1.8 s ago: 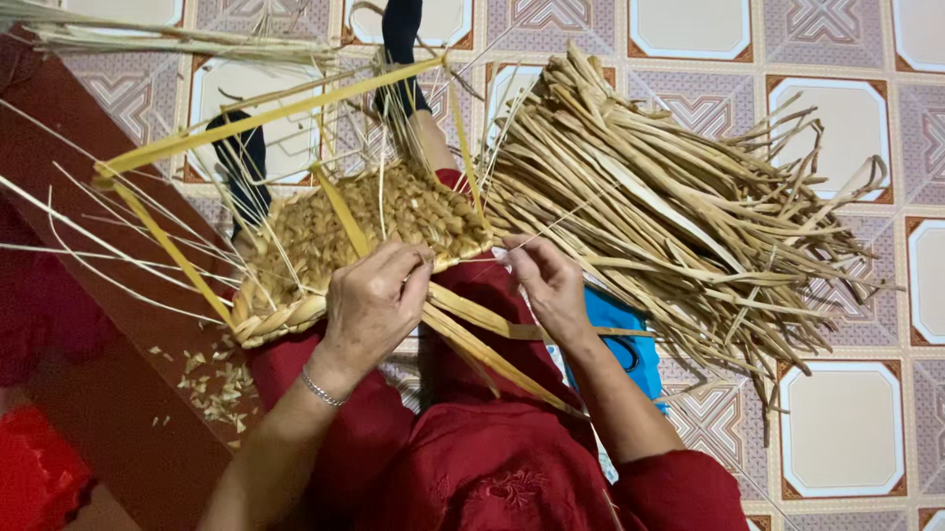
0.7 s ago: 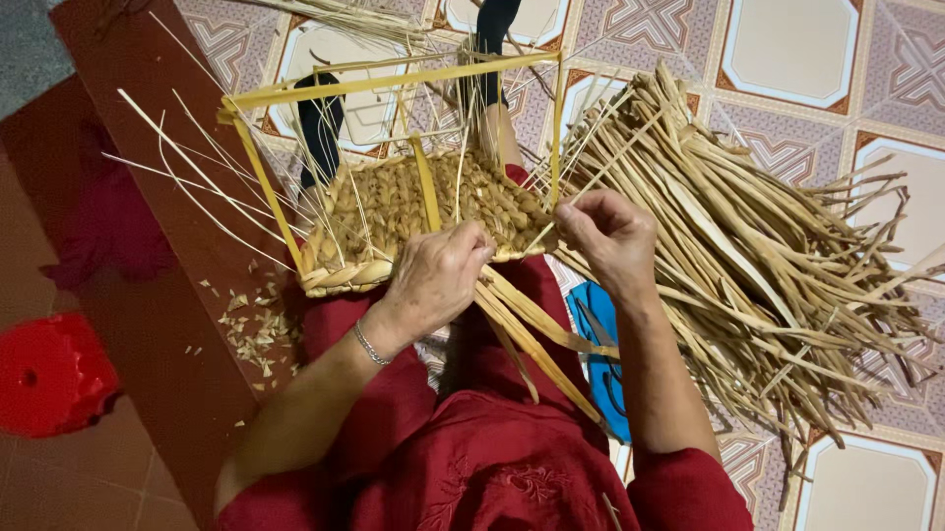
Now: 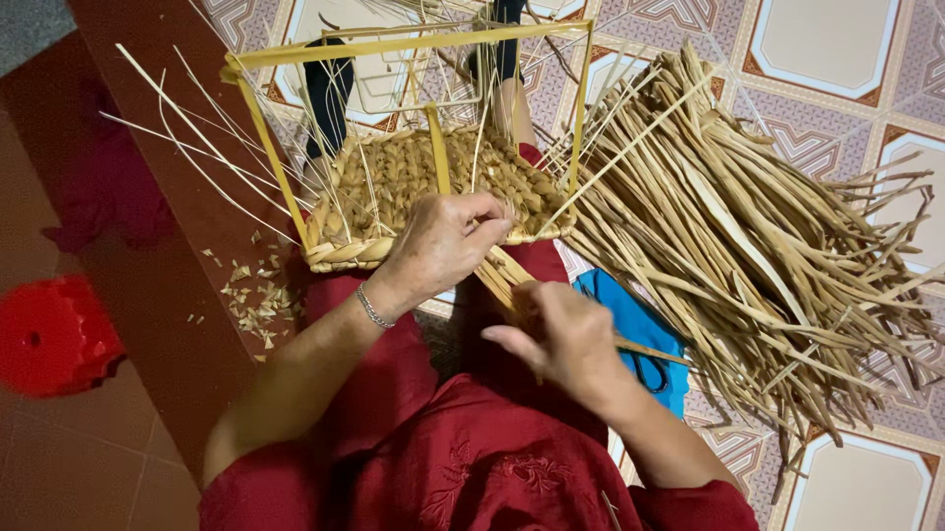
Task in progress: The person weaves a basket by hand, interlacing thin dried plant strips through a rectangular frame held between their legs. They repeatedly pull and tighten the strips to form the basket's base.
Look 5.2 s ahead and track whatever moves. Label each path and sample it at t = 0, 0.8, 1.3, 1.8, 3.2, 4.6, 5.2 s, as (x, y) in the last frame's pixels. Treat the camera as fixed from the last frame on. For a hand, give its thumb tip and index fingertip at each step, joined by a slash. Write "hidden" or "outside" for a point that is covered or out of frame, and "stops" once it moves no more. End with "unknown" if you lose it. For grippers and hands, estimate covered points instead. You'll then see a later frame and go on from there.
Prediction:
flat dried weaving strips: (511, 288) (532, 270) (541, 262) (539, 268) (546, 273) (576, 231) (589, 225)
left hand: (507, 216)/(511, 215) (507, 274)/(502, 247) (522, 248)/(517, 229) (513, 218)/(503, 220) (508, 231)/(509, 224) (484, 266)/(496, 259) (502, 237)/(497, 227)
right hand: (494, 329)/(523, 295) (534, 237)/(537, 210) (552, 209)/(557, 190) (534, 231)/(575, 232) (598, 227)/(592, 214) (538, 276)/(546, 275) (521, 245)/(522, 235)

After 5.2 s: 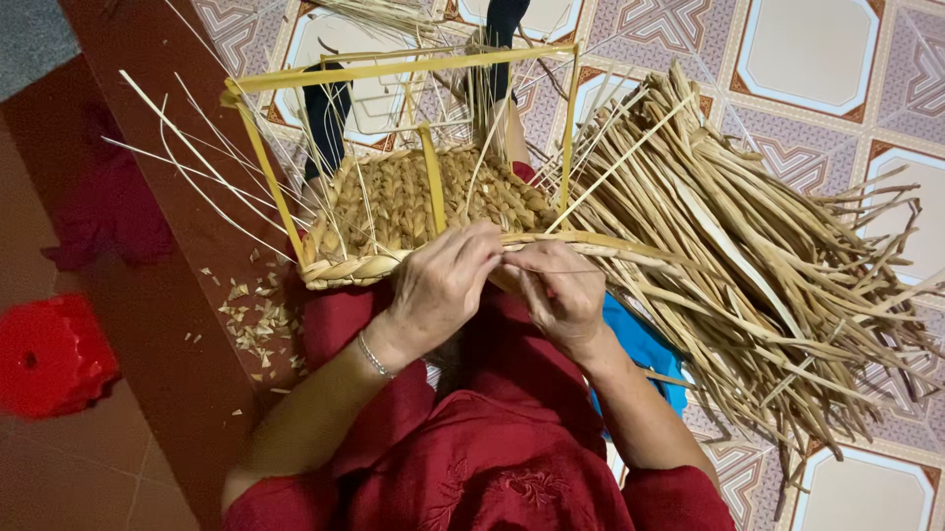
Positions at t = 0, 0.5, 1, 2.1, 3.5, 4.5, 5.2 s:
woven basket on a yellow rectangular frame: (416, 174) (419, 177) (424, 175) (428, 172) (424, 155) (415, 147) (399, 154)
flat dried weaving strips: (579, 245) (597, 241) (537, 287) (541, 259) (575, 218) (566, 247) (551, 239)
left hand: (496, 257)/(491, 247) (498, 254)/(501, 234) (506, 244)/(496, 247) (509, 227)/(497, 228) (547, 229)/(542, 209) (528, 209)/(518, 212) (511, 203)/(487, 136)
right hand: (514, 265)/(514, 255) (506, 254)/(512, 244) (546, 249)/(562, 223) (557, 278)/(568, 261) (574, 208)/(588, 189) (559, 223)/(572, 227) (548, 281)/(573, 235)

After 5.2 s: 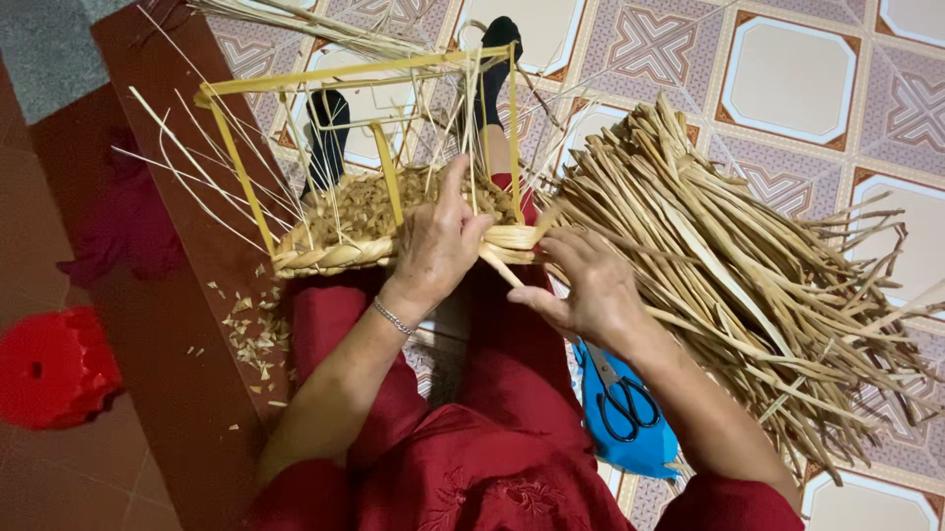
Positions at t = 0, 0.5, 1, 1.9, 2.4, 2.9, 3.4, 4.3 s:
woven basket on a yellow rectangular frame: (380, 168) (374, 170) (358, 171) (371, 193) (375, 185) (374, 186) (374, 185) (378, 179)
flat dried weaving strips: (524, 251) (540, 217) (526, 201) (507, 181) (548, 208) (568, 218) (557, 235) (534, 225)
left hand: (488, 217)/(464, 153) (483, 220)/(447, 146) (513, 232)/(498, 199) (494, 217)/(495, 231) (527, 202)/(505, 202) (521, 206)/(505, 209) (536, 251)/(522, 213) (496, 239)/(502, 235)
right hand: (521, 291)/(545, 247) (537, 213)/(540, 198) (526, 205)/(534, 186) (519, 180)/(503, 156) (583, 182)/(560, 208) (607, 195)/(572, 213) (554, 219)/(551, 219) (549, 216)/(551, 215)

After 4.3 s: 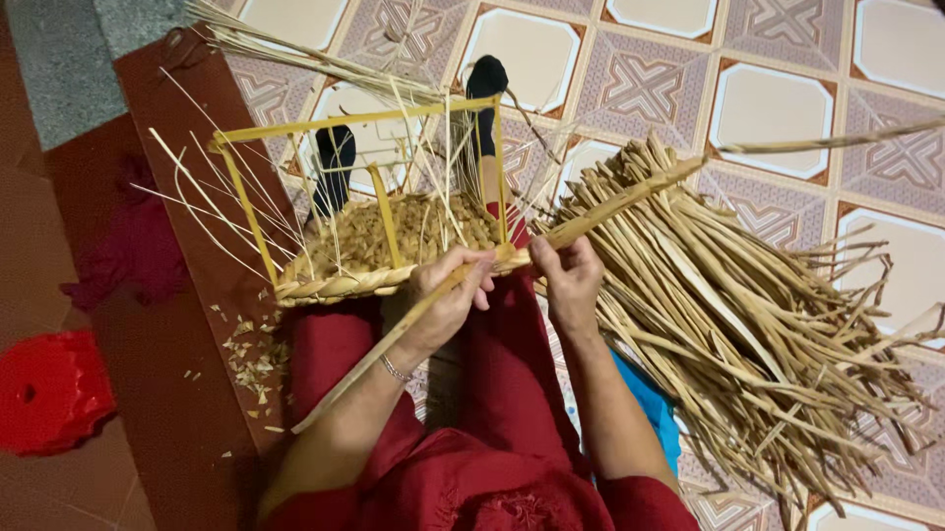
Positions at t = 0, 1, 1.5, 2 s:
flat dried weaving strips: (524, 251) (499, 264) (498, 262) (461, 265)
left hand: (488, 264)/(494, 260) (466, 256)/(474, 214) (490, 252)/(466, 194) (386, 258)/(376, 253)
right hand: (538, 243)/(540, 242) (503, 229)/(498, 222) (506, 235)/(501, 225) (511, 223)/(525, 215)

